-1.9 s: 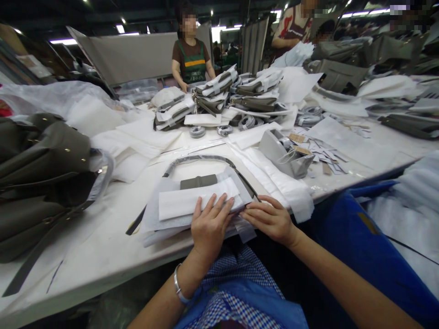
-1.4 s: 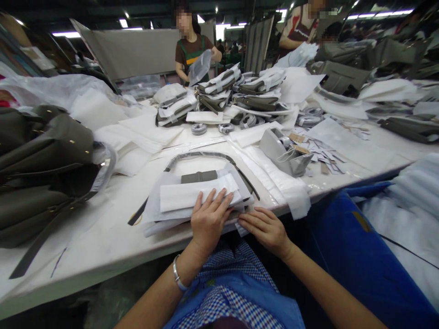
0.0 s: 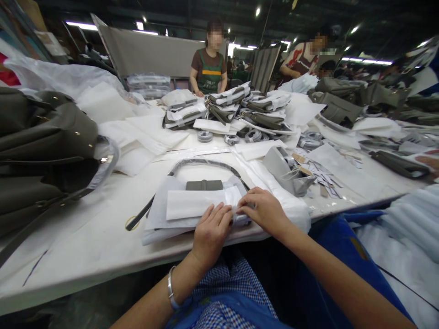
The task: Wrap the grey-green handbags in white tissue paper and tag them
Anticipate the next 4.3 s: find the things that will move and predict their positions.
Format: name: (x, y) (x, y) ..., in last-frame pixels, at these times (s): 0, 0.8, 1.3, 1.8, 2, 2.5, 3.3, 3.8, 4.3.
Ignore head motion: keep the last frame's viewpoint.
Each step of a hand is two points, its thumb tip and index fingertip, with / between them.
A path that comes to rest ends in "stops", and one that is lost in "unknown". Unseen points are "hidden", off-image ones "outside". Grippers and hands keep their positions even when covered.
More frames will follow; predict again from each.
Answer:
right hand: (239, 207)/(239, 208) (258, 234)/(249, 241) (238, 210)/(239, 210) (236, 208)/(237, 203) (257, 190)/(255, 187) (294, 171)/(293, 164) (335, 153)/(326, 153) (293, 160)/(297, 171) (301, 152)/(303, 160)

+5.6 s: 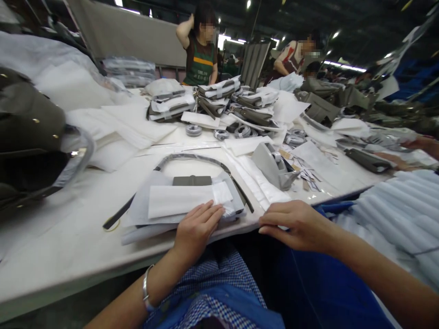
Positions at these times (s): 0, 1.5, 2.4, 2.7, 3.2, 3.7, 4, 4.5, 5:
white tissue paper strip: (223, 197) (215, 193) (221, 197) (222, 198) (224, 198) (225, 200) (223, 197) (227, 201) (227, 200)
right hand: (264, 229)/(259, 229) (222, 212)/(228, 201) (223, 202)/(213, 173) (220, 198)/(214, 175) (224, 205)/(220, 176) (230, 225)/(230, 187) (225, 215)/(222, 196) (238, 222)/(240, 196) (246, 225)/(250, 206)

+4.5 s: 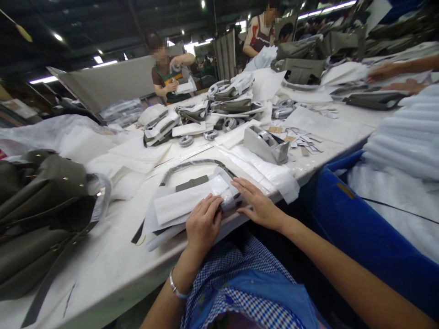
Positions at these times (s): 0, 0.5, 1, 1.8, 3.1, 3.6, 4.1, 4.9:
grey-green handbag in white tissue wrapping: (193, 202) (193, 200) (193, 197) (183, 190) hidden hidden (173, 171) (174, 168)
white tissue paper strip: (222, 191) (222, 190) (218, 188) (204, 168) hidden hidden (192, 148) (193, 144)
left hand: (219, 210)/(224, 199) (221, 209)/(222, 196) (176, 222)/(181, 206) (173, 221)/(171, 205) unknown
right hand: (239, 207)/(231, 183) (246, 207)/(244, 189) (223, 221)/(223, 220) (207, 210)/(208, 202) (219, 201)/(222, 181) unknown

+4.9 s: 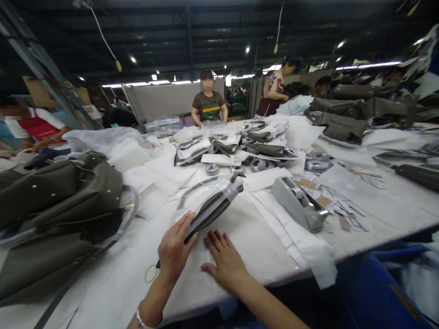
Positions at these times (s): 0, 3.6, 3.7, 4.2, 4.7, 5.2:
grey-green handbag in white tissue wrapping: (204, 210) (229, 238) (226, 241) (222, 246) (224, 239) (225, 239)
white tissue paper strip: (228, 190) hidden hidden hidden (266, 240) (266, 240)
white tissue paper strip: hidden (203, 207) (199, 208) (194, 218) (200, 244) (211, 270)
left hand: (194, 230)/(193, 214) (217, 272)/(228, 262) (212, 276)/(225, 264) (213, 276)/(224, 263) (212, 277)/(217, 269) (205, 281)/(209, 266)
right hand: (202, 267)/(205, 239) (199, 207)/(202, 211) (196, 207)/(199, 210) (194, 215)/(196, 216) (209, 263)/(197, 264) (221, 274)/(205, 272)

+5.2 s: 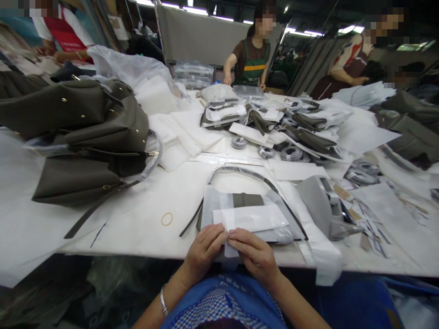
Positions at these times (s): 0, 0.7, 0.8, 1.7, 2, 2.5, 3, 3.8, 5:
grey-green handbag in white tissue wrapping: (247, 218) (247, 221) (246, 219) (251, 222) (253, 222) stops
white tissue paper strip: (229, 239) (226, 252) (226, 252) (228, 252) (229, 256) (231, 264) (231, 269) (230, 221) (224, 258)
left hand: (218, 244)/(227, 234) (220, 244)/(233, 233) (220, 244)/(233, 233) (221, 242)/(234, 233) (219, 241)/(234, 233) (218, 243)/(234, 232) (221, 241)/(235, 233) stops
right hand: (239, 247)/(227, 241) (231, 197)/(232, 199) (229, 196)/(230, 202) (253, 258)/(243, 250) (244, 275)/(232, 268) (243, 290)/(230, 283) outside/(231, 314) (238, 252)/(233, 253) (238, 271)/(228, 265)

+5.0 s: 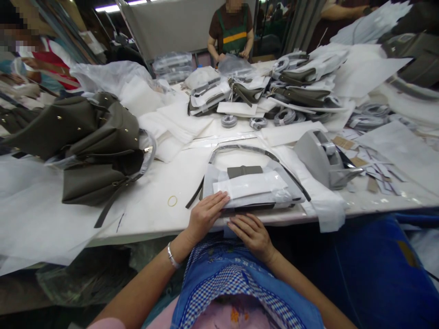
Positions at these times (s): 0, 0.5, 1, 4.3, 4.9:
grey-green handbag in white tissue wrapping: (247, 186) (247, 188) (245, 185) (246, 185) (239, 192)
white tissue paper strip: (224, 221) (227, 239) (223, 197) (225, 191) (222, 192)
left hand: (221, 209)/(230, 198) (222, 208)/(230, 199) (222, 209)/(227, 202) (217, 204)/(224, 191) (217, 206)/(223, 193)
right hand: (240, 231)/(229, 227) (239, 242)/(224, 239) (234, 196)/(222, 195) (354, 188)/(340, 187) (224, 185)/(229, 186)

